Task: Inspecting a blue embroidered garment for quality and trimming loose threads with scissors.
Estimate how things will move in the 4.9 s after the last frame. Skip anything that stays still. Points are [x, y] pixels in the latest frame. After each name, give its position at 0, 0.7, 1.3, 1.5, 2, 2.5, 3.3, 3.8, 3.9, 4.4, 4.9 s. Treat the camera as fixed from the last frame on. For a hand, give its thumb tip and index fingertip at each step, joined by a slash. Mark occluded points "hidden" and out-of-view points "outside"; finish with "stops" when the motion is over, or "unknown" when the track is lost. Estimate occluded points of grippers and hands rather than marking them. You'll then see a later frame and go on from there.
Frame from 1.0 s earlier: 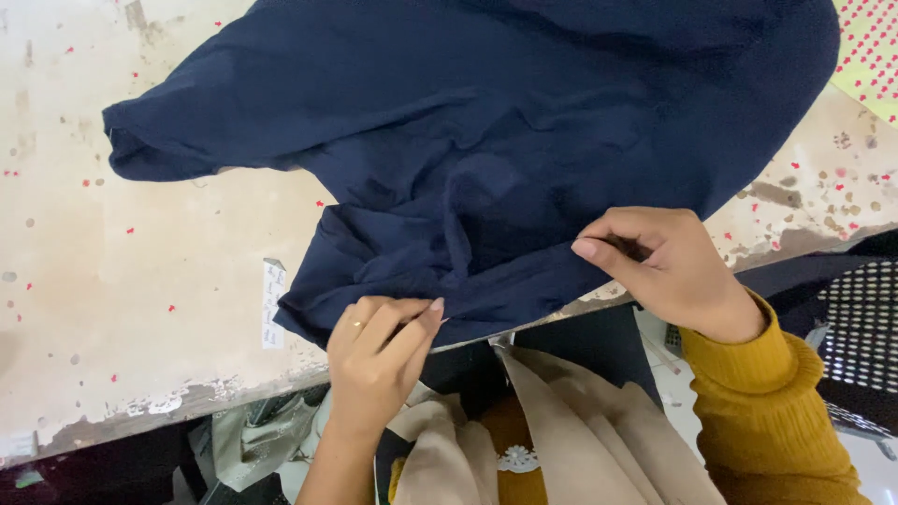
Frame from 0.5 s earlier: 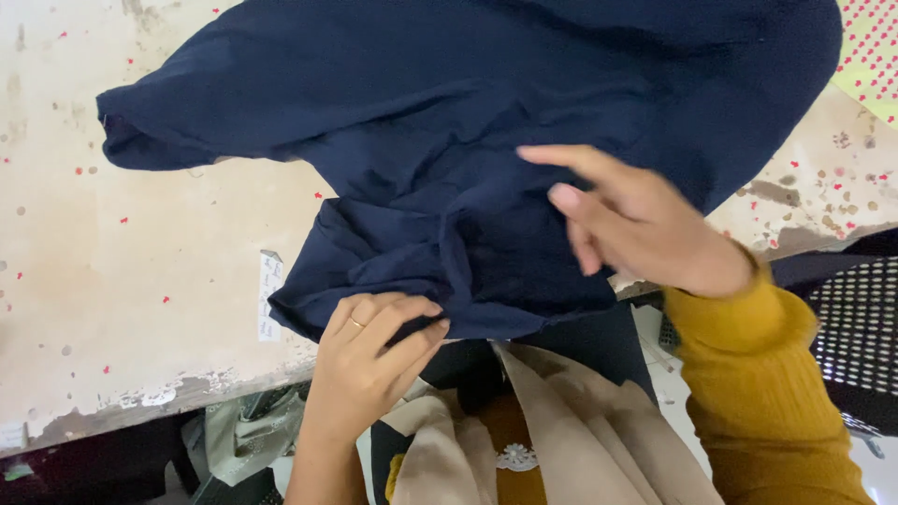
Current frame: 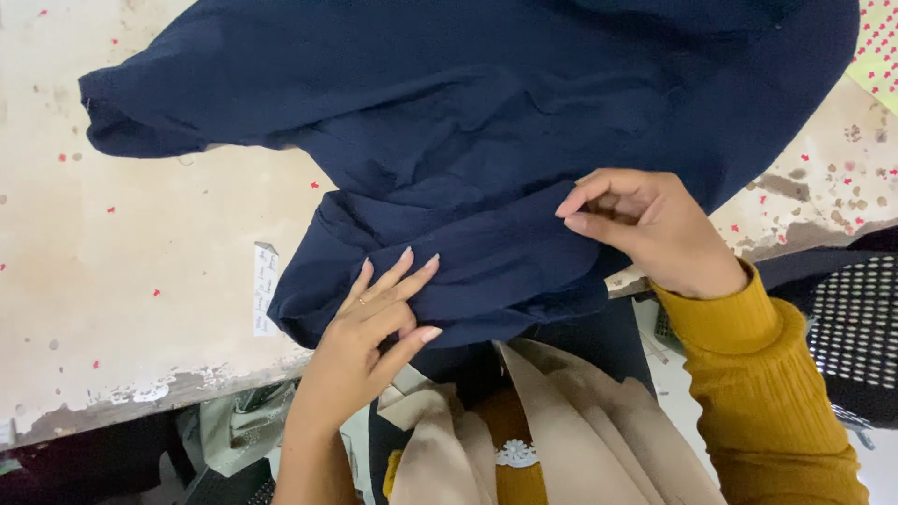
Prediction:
navy blue garment: [498, 133] [504, 130] [499, 137] [498, 137] [495, 131] [496, 80] [481, 58] [471, 51] [476, 52] [492, 58] [500, 57]
left hand: [435, 332]/[401, 350] [486, 312]/[475, 315] [472, 311]/[453, 224] [475, 316]/[453, 224] [462, 316]/[437, 205] [414, 108]/[430, 49] [429, 104]/outside [438, 132]/outside [439, 133]/outside [444, 139]/outside [458, 149]/[416, 2]
right hand: [566, 222]/[562, 213] [589, 323]/[549, 211] [549, 248]/[531, 232] [555, 251]/[538, 247] [554, 257]/[539, 243] [436, 101]/[388, 18] [453, 61]/outside [473, 22]/outside [480, 14]/outside [493, 23]/[511, 59] [492, 22]/[506, 4]

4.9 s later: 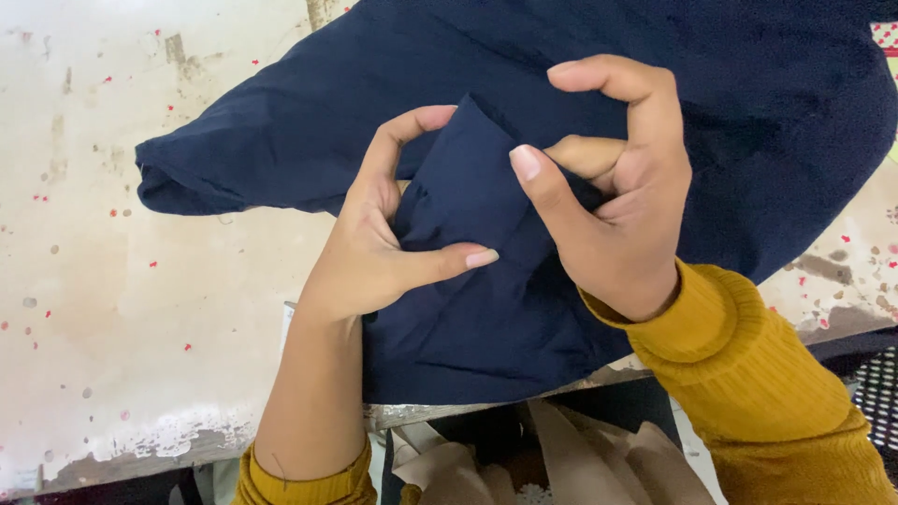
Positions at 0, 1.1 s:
right hand: [526, 143]/[540, 125] [518, 139]/[546, 83]

